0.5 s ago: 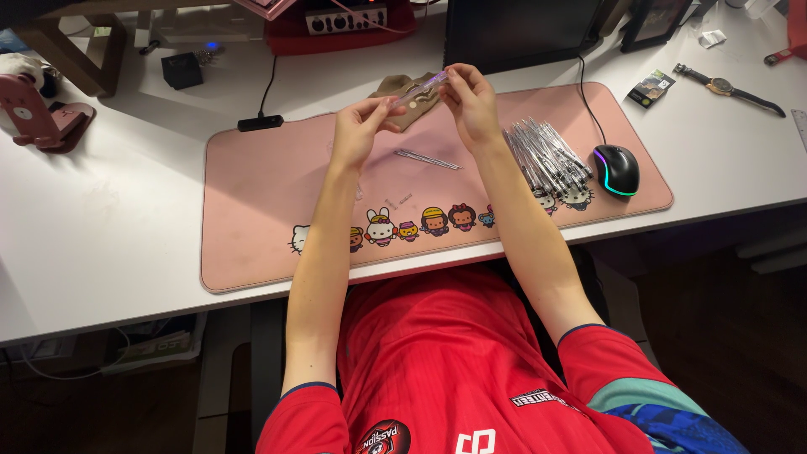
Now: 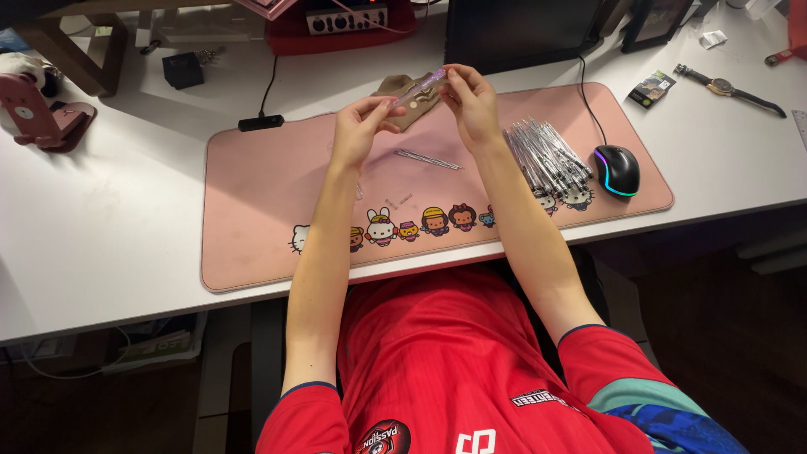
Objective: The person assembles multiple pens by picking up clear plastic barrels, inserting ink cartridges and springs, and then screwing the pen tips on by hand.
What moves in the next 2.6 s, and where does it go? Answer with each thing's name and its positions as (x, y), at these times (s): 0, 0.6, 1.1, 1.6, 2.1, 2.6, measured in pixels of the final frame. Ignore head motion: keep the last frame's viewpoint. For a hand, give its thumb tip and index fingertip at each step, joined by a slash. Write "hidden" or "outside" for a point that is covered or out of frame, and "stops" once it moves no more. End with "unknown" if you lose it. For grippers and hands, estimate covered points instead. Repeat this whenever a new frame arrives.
left hand: (391, 101)/(398, 100) (391, 101)/(398, 100) (390, 101)/(396, 100) (389, 101)/(395, 100) (403, 117)/(409, 112) (412, 123)/(418, 123)

